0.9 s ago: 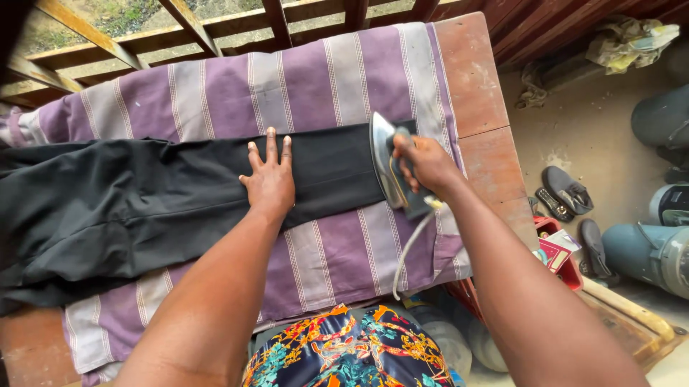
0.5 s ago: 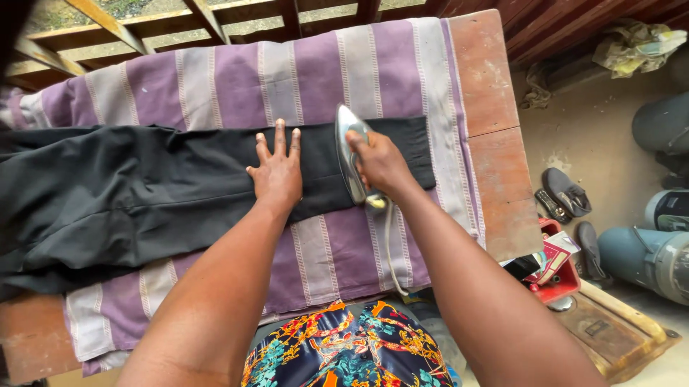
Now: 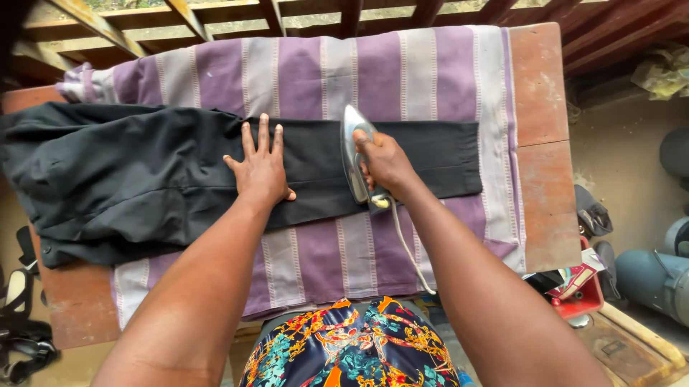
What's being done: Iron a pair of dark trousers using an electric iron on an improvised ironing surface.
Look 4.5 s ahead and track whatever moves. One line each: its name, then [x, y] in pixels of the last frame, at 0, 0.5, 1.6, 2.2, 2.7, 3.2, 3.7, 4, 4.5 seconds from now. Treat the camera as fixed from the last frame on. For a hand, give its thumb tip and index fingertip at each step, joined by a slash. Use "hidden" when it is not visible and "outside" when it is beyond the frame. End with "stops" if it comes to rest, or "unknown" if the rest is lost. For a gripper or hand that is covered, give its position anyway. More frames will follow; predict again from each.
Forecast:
silver and grey electric iron: [361, 156] [306, 152] [346, 167] [316, 189] [400, 191] [301, 180] [406, 166] [427, 165] [438, 158]
left hand: [292, 200]/[279, 124] [280, 201]/[265, 126] [277, 199]/[262, 126] [277, 200]/[263, 126] [276, 198]/[260, 125] [274, 198]/[258, 125] [274, 198]/[263, 125] [303, 176]/[291, 133] [338, 190]/[343, 129]
right hand: [359, 127]/[361, 150] [293, 132]/[303, 153] [345, 140]/[347, 160] [307, 174]/[325, 181] [408, 167]/[407, 188] [296, 159]/[304, 183] [411, 144]/[422, 160] [440, 137]/[442, 159] [450, 128]/[457, 140]

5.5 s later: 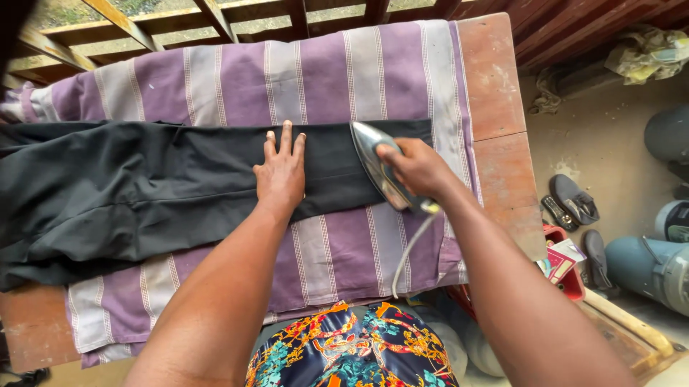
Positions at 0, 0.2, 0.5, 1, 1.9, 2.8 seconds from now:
silver and grey electric iron: [383, 164] [358, 149] [327, 153] [288, 174] [238, 179] [251, 180]
dark trousers: [172, 188] [172, 188] [172, 188] [172, 188] [172, 188] [205, 178]
left hand: [293, 186]/[302, 133] [298, 196]/[303, 134] [282, 192]/[285, 131] [242, 190]/[251, 138] [199, 175]/[189, 161] [237, 163]/[221, 153]
right hand: [377, 155]/[380, 167] [359, 119]/[362, 144] [320, 128]/[327, 151] [275, 162]/[285, 178] [363, 133]/[380, 130] [458, 124]/[472, 122]

